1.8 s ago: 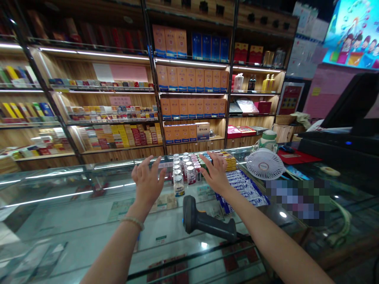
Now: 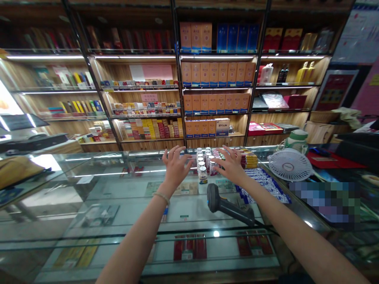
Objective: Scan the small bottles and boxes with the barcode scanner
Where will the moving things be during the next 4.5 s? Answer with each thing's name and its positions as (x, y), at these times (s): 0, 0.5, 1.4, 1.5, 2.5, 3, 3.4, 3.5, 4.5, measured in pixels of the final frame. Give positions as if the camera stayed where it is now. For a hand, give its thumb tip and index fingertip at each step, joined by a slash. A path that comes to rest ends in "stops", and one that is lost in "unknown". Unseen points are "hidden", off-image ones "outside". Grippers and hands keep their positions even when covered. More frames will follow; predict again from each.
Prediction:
left hand: (192, 160)/(191, 159) (198, 173)/(195, 166) (202, 181)/(198, 177) (202, 181)/(198, 178) (203, 185)/(197, 178) (201, 182)/(198, 178) (200, 173)/(198, 171) (200, 173)/(199, 171) (202, 178)/(195, 160)
right hand: (214, 166)/(212, 161) (214, 175)/(208, 163) (209, 178)/(204, 167) (208, 177)/(204, 167) (205, 178)/(204, 168) (209, 172)/(205, 167) (210, 169)/(206, 159) (209, 169)/(207, 159) (210, 170)/(210, 163)

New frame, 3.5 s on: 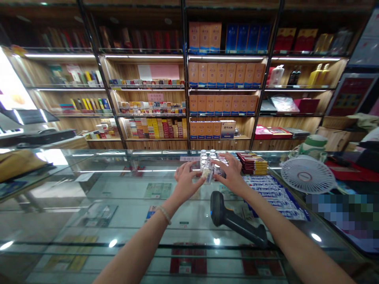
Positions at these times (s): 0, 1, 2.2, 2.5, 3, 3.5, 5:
small white-capped bottle with yellow label: (205, 173) (205, 175) (203, 176) (202, 177) (198, 175) (193, 171) (193, 171)
black handheld barcode scanner: (232, 218) (232, 218) (232, 218) (224, 213) (230, 195) (219, 199) (216, 193)
left hand: (204, 177)/(203, 175) (206, 184)/(199, 163) (202, 180)/(200, 170) (202, 181)/(200, 171) (199, 178)/(196, 169) (193, 176)/(190, 166) (193, 175)/(190, 166)
right hand: (215, 174)/(212, 162) (215, 175)/(215, 168) (220, 221)/(222, 190) (221, 222)/(228, 203) (229, 209)/(227, 194) (219, 214)/(217, 196) (218, 202)/(217, 187)

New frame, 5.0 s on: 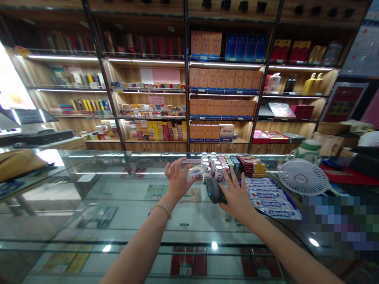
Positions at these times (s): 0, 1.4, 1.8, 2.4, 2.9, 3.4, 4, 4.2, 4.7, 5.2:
small white-capped bottle with yellow label: (196, 172) (195, 170) (194, 169) (198, 169) (194, 167) (184, 167) (141, 170) (137, 174) (140, 178) (141, 178)
black handheld barcode scanner: (218, 193) (222, 206) stops
left hand: (195, 176)/(193, 167) (197, 175)/(193, 167) (196, 175)/(193, 167) (201, 178)/(198, 168) (198, 176)/(192, 171) (195, 173)/(186, 170) (161, 175)/(152, 175) (158, 180)/(149, 179) (158, 184)/(151, 181) (151, 188)/(148, 182)
right hand: (220, 202)/(219, 187) (208, 174)/(211, 169) (204, 165)/(208, 168) (203, 165)/(206, 163) (201, 163)/(200, 157) (195, 162)/(197, 163) (158, 167)/(161, 166) (154, 172)/(157, 171) (157, 176)/(158, 176) (158, 183)/(161, 183)

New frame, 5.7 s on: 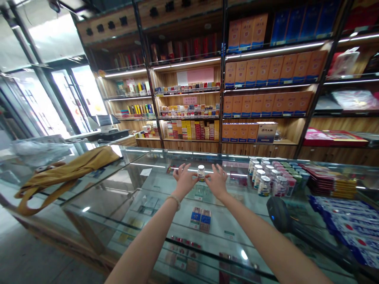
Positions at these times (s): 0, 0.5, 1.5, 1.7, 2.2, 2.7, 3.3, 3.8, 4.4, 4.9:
small white-capped bottle with yellow label: (201, 173) (198, 163) (200, 158) stops
left hand: (199, 178)/(198, 176) (196, 168)/(196, 167) (196, 166)/(191, 156) (194, 165)/(189, 152) (195, 159)/(190, 147) (202, 154)/(195, 142) (224, 156)/(219, 145) (247, 157)/(241, 149) (256, 171)/(252, 161) (262, 184)/(258, 182)
right hand: (205, 177)/(205, 178) (202, 168)/(202, 169) (204, 164)/(206, 159) (204, 164)/(208, 155) (202, 164)/(205, 151) (213, 164)/(215, 148) (250, 164)/(252, 148) (275, 166)/(273, 152) (278, 175)/(272, 163) (273, 183)/(265, 172)

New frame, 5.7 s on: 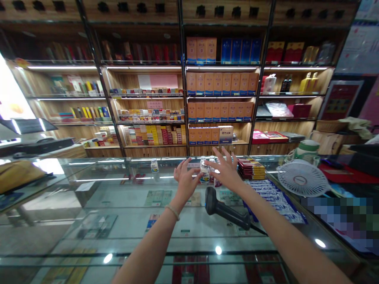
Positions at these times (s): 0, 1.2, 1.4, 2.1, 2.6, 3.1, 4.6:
black handheld barcode scanner: (223, 210) (223, 210) (223, 210) (223, 210) (223, 210) (223, 210) (218, 203)
left hand: (201, 174)/(200, 172) (205, 182)/(206, 172) (204, 182)/(206, 167) (206, 181)/(203, 170) (204, 180)/(202, 171) (202, 180)/(201, 170) (199, 179)/(198, 170)
right hand: (211, 173)/(205, 162) (218, 176)/(214, 168) (216, 177)/(215, 169) (219, 171)/(219, 172) (219, 174)/(218, 167) (216, 213)/(219, 191) (221, 213)/(221, 199)

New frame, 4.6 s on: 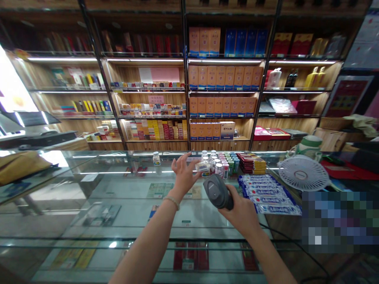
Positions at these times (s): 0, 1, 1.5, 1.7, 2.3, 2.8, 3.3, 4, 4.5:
left hand: (201, 172)/(199, 163) (200, 172)/(199, 162) (200, 172)/(199, 162) (201, 172)/(199, 162) (201, 171)/(200, 163) (201, 171)/(199, 162) (206, 173)/(206, 168) (209, 171)/(203, 165) (203, 167)/(203, 164)
right hand: (221, 203)/(222, 191) (218, 202)/(220, 192) (216, 203)/(219, 195) (215, 205)/(218, 195) (221, 171)/(223, 159) (214, 167)/(214, 162) (216, 160)/(219, 164) (216, 157)/(216, 163) (213, 164)/(211, 164)

